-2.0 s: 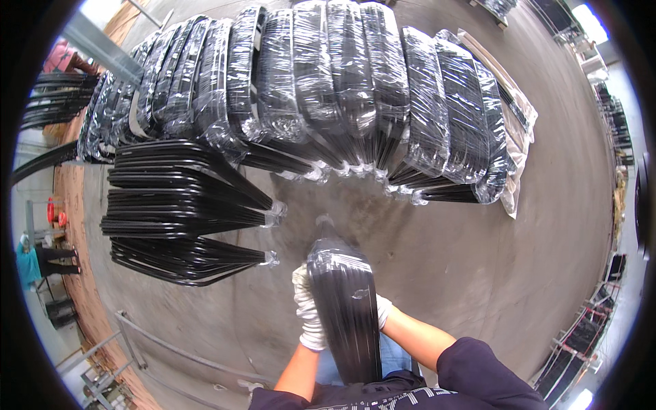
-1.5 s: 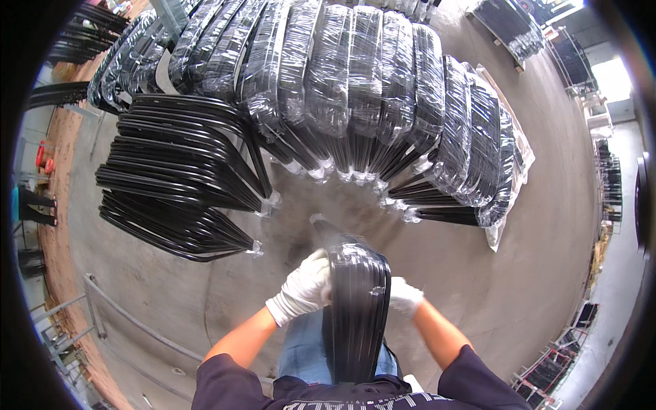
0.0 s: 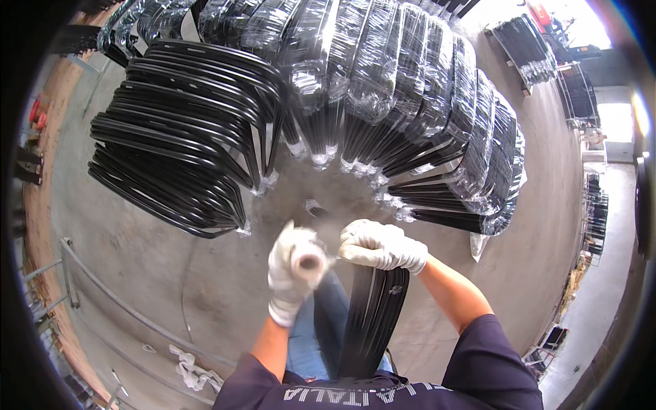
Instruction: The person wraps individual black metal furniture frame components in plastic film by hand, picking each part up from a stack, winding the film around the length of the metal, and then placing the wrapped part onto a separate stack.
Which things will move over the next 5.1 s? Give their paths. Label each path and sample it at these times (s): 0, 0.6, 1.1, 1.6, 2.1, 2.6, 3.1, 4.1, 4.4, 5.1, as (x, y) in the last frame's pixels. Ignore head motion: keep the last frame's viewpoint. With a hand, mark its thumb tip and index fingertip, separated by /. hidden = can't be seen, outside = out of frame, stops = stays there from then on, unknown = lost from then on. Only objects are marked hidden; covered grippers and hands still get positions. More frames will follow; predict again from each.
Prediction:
bundle of black metal frames: (374, 307) (395, 297) (395, 297) (394, 320) (388, 324) (348, 296) (378, 296) (376, 314) (380, 347) (371, 315)
small roll of plastic film: (309, 262) (408, 199) (432, 227) (431, 232) (426, 243) (386, 263) (368, 262) (316, 258) (365, 248) (424, 284)
left hand: (327, 259)/(317, 249) (416, 214)/(420, 199) (396, 215)/(399, 207) (413, 315)/(428, 286) (406, 310)/(418, 285) (361, 262)/(362, 253) (327, 267)/(337, 256) (316, 264)/(330, 246) (358, 269)/(355, 241) (412, 238)/(396, 254)
right hand: (346, 262)/(351, 258) (460, 212)/(442, 201) (418, 237)/(425, 212) (421, 243)/(423, 222) (421, 257)/(421, 236) (372, 289)/(382, 265) (411, 253)/(409, 239) (401, 278)/(407, 260) (361, 263)/(364, 239) (421, 282)/(415, 276)

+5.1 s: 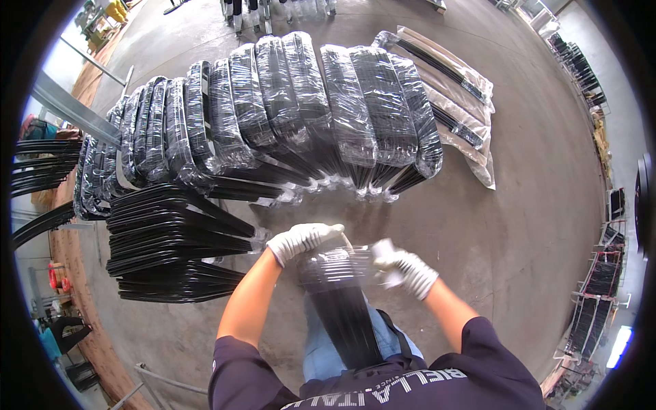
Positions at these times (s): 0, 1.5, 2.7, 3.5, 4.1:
bundle of black metal frames: (341, 307) (331, 289) (331, 294) (328, 298) (344, 298)
small roll of plastic film: (385, 260) (403, 290) (368, 325) (360, 335) (354, 342)
left hand: (342, 229)/(343, 247) (369, 319)/(364, 309) (382, 347)/(358, 326) (327, 319)/(338, 316) (376, 353)/(365, 343)
right hand: (378, 261)/(374, 257) (388, 301)/(391, 273) (358, 343)/(357, 312) (342, 324)/(337, 317) (370, 351)/(360, 334)

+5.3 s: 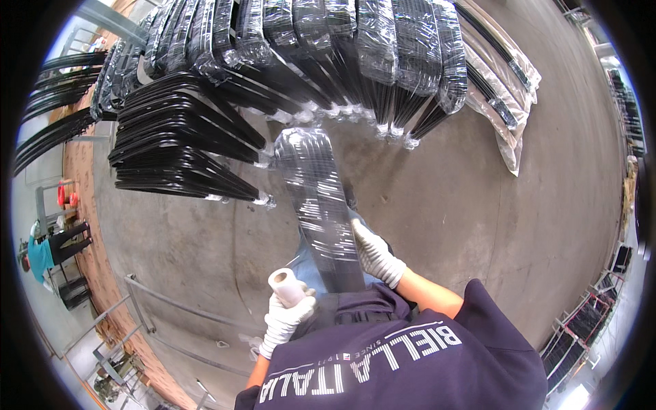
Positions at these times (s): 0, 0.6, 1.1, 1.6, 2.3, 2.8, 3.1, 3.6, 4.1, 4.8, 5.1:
bundle of black metal frames: (321, 210) (307, 208) (313, 228) (314, 223) (313, 218) (316, 216) (330, 206) (341, 242) (320, 255) (354, 224) (360, 217)
small roll of plastic film: (288, 289) (345, 288) (352, 269) (357, 282) hidden hidden hidden (319, 282) (373, 308) (420, 298) (398, 247)
left hand: (312, 297)/(302, 285) (360, 308)/(349, 278) (367, 294)/(344, 267) (311, 244)/(350, 236) (309, 232)/(308, 197) (325, 263)/(321, 248) (331, 251)/(327, 237) (316, 279)/(315, 272) (365, 316)/(358, 298) (362, 258)/(391, 249) (367, 253)/(392, 247)
right hand: (345, 228)/(327, 231) (327, 241)/(328, 234) (348, 278)/(341, 265) (359, 275)/(343, 270) (319, 265)/(324, 235) (324, 266)/(320, 257) (335, 261)/(335, 256) (377, 244)/(349, 247) (365, 330)/(362, 304) (413, 306)/(409, 285) (394, 254)/(393, 237)

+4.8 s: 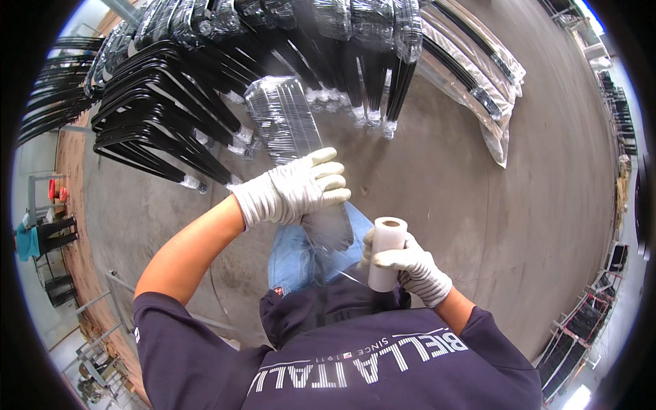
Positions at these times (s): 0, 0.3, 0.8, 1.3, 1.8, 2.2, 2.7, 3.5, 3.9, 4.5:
bundle of black metal frames: (294, 149) (302, 143) (289, 172) (276, 162) (290, 166) (280, 167) (252, 187) (210, 208) (205, 215) (211, 217)
small roll of plastic film: (386, 252) (366, 211) (320, 241) (267, 274) (342, 295) (357, 243) (331, 255) (305, 242) (259, 209) hidden
left hand: (314, 207)/(347, 193) (319, 200)/(348, 191) (309, 238)/(301, 219) (291, 282)/(275, 265) (349, 309)/(340, 286) (371, 253)/(354, 227) (357, 262)/(336, 245) (258, 242)/(204, 233) (253, 249)/(200, 241) (228, 260)/(228, 252)
right hand: (376, 259)/(372, 238) (361, 218)/(359, 200) (306, 195)/(292, 197) (315, 236)/(310, 220) (322, 231)/(321, 217) (313, 209)/(316, 200) (333, 250)/(326, 226) (298, 261)/(288, 244) (261, 227)/(250, 212) (225, 261)/(224, 253)

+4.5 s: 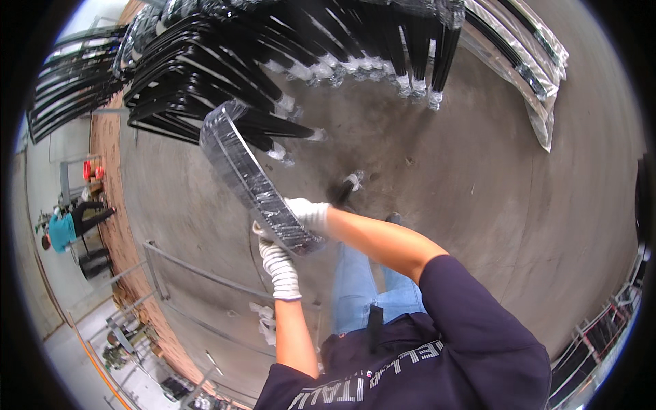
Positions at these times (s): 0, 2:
left hand: (267, 226)/(267, 218) (363, 268)/(354, 257)
right hand: (263, 226)/(263, 218) (288, 215)/(280, 222)

